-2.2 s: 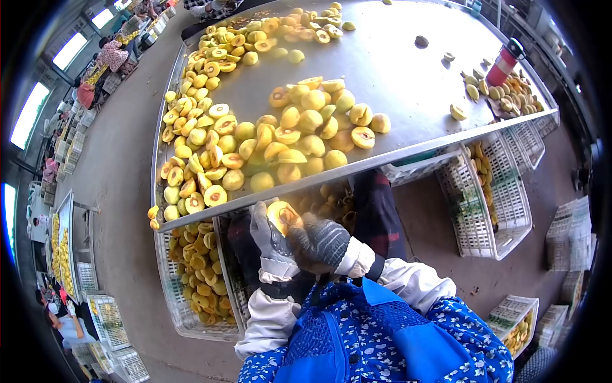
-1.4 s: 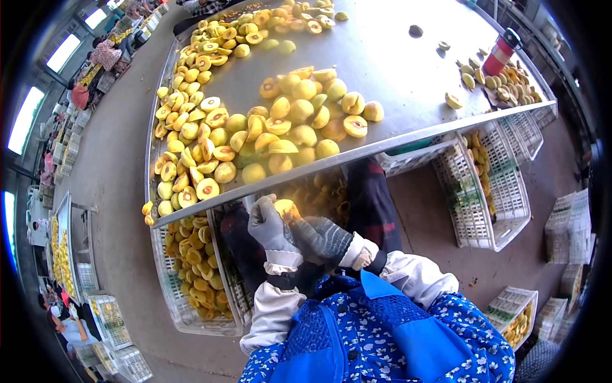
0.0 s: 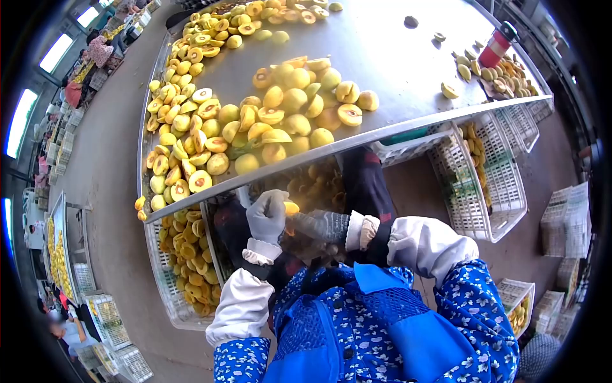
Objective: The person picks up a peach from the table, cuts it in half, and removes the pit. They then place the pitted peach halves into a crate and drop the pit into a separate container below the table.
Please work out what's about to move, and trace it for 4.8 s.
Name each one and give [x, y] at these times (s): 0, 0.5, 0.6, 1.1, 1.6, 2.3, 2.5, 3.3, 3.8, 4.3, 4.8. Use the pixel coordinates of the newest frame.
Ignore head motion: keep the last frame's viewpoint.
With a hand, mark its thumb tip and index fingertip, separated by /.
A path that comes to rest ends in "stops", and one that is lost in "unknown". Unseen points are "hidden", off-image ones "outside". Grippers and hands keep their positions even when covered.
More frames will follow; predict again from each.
yellow peach half: [290, 208] [287, 216] [289, 215] [287, 220] [292, 223] [282, 221] [259, 208] [183, 262] hidden hidden hidden
wooden-handled pitting knife: [291, 228] [288, 223] [289, 224] [291, 231] [294, 235] [297, 241] [298, 245] hidden hidden [287, 206] [298, 222]
left hand: [279, 195]/[283, 194] [274, 197]/[285, 202] [271, 197]/[285, 205] [262, 200]/[285, 211] [269, 201]/[290, 215] [250, 211]/[276, 210] [226, 200]/[252, 195] [182, 258]/[184, 249] [155, 233]/[154, 237] [148, 257]/[147, 257] [185, 149]/[176, 144]
right hand: [295, 221]/[305, 244] [294, 226]/[297, 243] [294, 231]/[299, 251] [293, 231]/[308, 260] [294, 239]/[305, 262] [295, 248]/[292, 248] [297, 253]/[304, 249] [315, 224]/[319, 220] [306, 234]/[307, 226] [289, 220]/[296, 213] [295, 224]/[305, 229]

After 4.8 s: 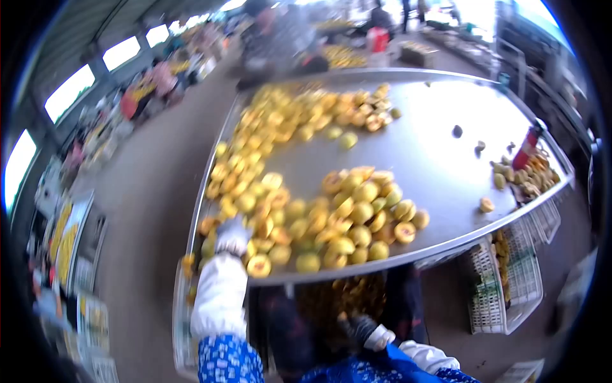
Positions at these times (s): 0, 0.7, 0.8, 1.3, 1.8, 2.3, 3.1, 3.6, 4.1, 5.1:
yellow peach half: hidden [283, 296] [297, 300] [317, 305] [325, 302] [330, 302] [336, 308] [338, 312] [340, 310] [333, 318]
wooden-handled pitting knife: [343, 318] [335, 310] [333, 312] [342, 303] [341, 304] [351, 313] [345, 317] [347, 320] [348, 321] [347, 338]
left hand: [249, 230]/[239, 221] [257, 285]/[286, 281] [270, 290]/[295, 284] [289, 296]/[313, 292] [303, 297]/[326, 292] [310, 293]/[327, 286] [316, 301]/[330, 298] [322, 298]/[338, 301] [325, 299]/[336, 300] [316, 305]/[335, 305]
right hand: [341, 320]/[347, 324] [334, 318]/[341, 312] [333, 318]/[340, 313] [334, 315]/[340, 303] [331, 313]/[335, 300] [348, 326]/[351, 317] [347, 325]/[342, 322] [349, 325]/[343, 330] [347, 327]/[342, 329] [355, 337]/[353, 353]

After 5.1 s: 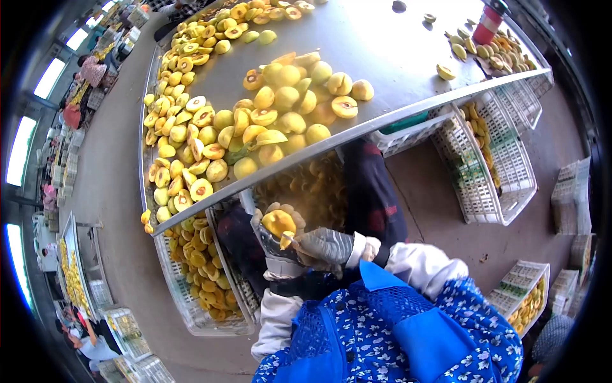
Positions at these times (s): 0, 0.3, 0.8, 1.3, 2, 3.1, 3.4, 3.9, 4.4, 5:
yellow peach half: [278, 223] [266, 227] [278, 227] hidden hidden hidden hidden hidden hidden hidden
yellow peach half: hidden hidden hidden hidden hidden [257, 196] [260, 202] [265, 206] [280, 213] [281, 218]
wooden-handled pitting knife: [295, 244] [308, 227] [288, 215] [296, 213] [304, 220] [273, 202] [274, 210] [277, 213] [292, 218] [286, 224]
left hand: [254, 212]/[274, 207] [233, 219]/[261, 209] [260, 218]/[278, 221] [151, 247]/[135, 249] [194, 153]/[189, 147] [241, 200]/[247, 181] [232, 202]/[252, 192] [234, 206]/[256, 196] [250, 191]/[277, 202] [250, 201]/[284, 204]
right hand: [301, 242]/[310, 263] [297, 245]/[295, 232] [283, 230]/[283, 224] [289, 230]/[290, 224] [299, 226]/[300, 218] [275, 215]/[274, 205] [276, 222]/[273, 214] [276, 220]/[274, 219] [286, 226]/[299, 222] [293, 220]/[307, 248]

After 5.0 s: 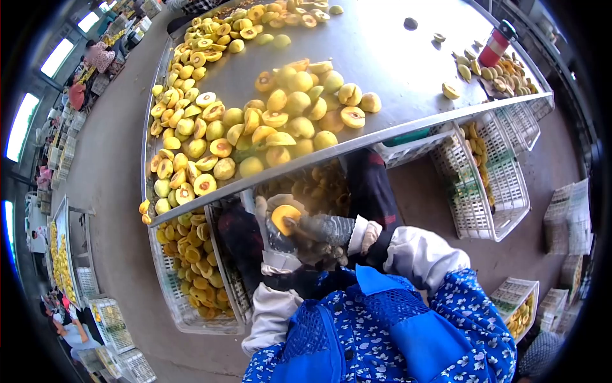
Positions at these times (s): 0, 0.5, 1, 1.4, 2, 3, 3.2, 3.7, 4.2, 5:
yellow peach half: [251, 168] [251, 168] [251, 168] [248, 168] [243, 170] [282, 195] [286, 196] [226, 212] hidden hidden
wooden-handled pitting knife: [292, 224] [294, 243] [305, 243] [308, 233] [306, 206] [288, 208] [288, 212] [311, 228] [310, 233] [297, 195]
left hand: [257, 199]/[290, 204] [254, 202]/[284, 211] [205, 184]/[191, 185] [263, 162]/[244, 164] [216, 161]/[250, 158] [257, 189]/[271, 185] [268, 191]/[283, 187] [220, 210]/[218, 210] [263, 139]/[263, 123] [220, 181]/[241, 170]
right hand: [299, 220]/[311, 249] [296, 234]/[308, 256] [301, 243]/[307, 242] [306, 235]/[314, 232] [307, 212]/[307, 211] [299, 216]/[295, 217] [302, 213]/[303, 228] [307, 233]/[311, 233] [306, 231]/[316, 238] [298, 206]/[301, 203]

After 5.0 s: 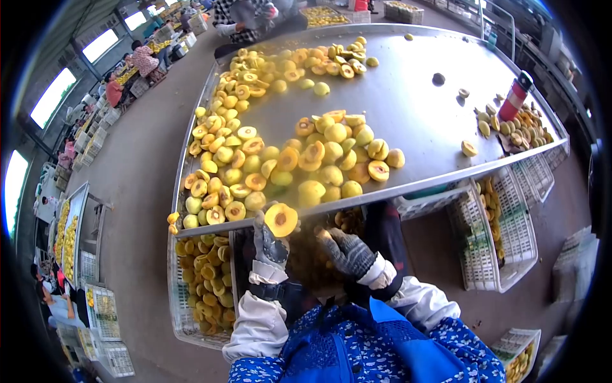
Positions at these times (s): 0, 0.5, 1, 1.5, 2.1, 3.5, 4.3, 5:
yellow peach half: [281, 219] [301, 233] [307, 238] [312, 244] [309, 239] [322, 246] [323, 245] [324, 258]
wooden-handled pitting knife: [322, 235] [312, 241] [316, 247] [322, 252] [320, 247] [329, 253] hidden hidden
left hand: [258, 212]/[277, 205] [285, 228]/[294, 221] [291, 232]/[298, 229] [297, 231]/[304, 232] [292, 231]/[299, 231] [309, 233]/[317, 236] [315, 235]/[317, 238] [320, 245]/[325, 250]
right hand: [323, 244]/[325, 241] [313, 255]/[308, 243] [318, 270]/[314, 250] [322, 257]/[320, 259] [320, 265]/[320, 250] [330, 253]/[332, 276] [331, 255]/[330, 274] [329, 283]/[325, 287]

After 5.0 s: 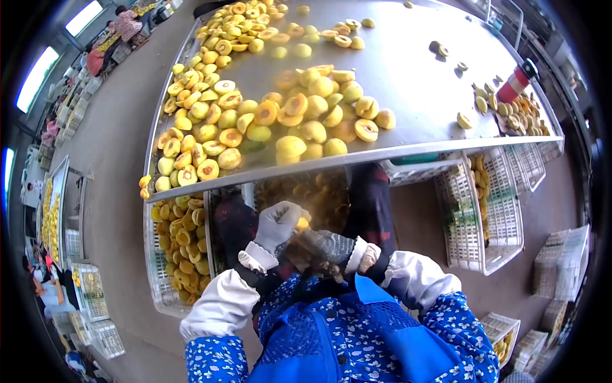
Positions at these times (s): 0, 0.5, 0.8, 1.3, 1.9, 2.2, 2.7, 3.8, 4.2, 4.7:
yellow peach half: [302, 224] [302, 220] [302, 218] [287, 225] hidden hidden hidden hidden hidden hidden
yellow peach half: hidden hidden hidden hidden hidden hidden hidden [210, 160] [266, 195] [276, 201]
wooden-handled pitting knife: hidden hidden [299, 247] hidden hidden hidden hidden [278, 183] [283, 183] [288, 208]
left hand: [297, 208]/[304, 215] [300, 211]/[303, 211] [293, 206]/[302, 209] [267, 205]/[277, 205] [192, 221]/[185, 212] [186, 215]/[187, 205] [187, 281]/[182, 277] [193, 151]/[202, 144] [242, 184]/[268, 177] [253, 192]/[276, 187]
right hand: [307, 254]/[303, 256] [303, 235]/[301, 254] [303, 230]/[298, 256] [296, 255]/[290, 244] [302, 248]/[307, 245] [299, 243]/[301, 237] [306, 252]/[298, 240] [272, 201]/[274, 180] [278, 192]/[278, 184] [289, 214]/[288, 216]

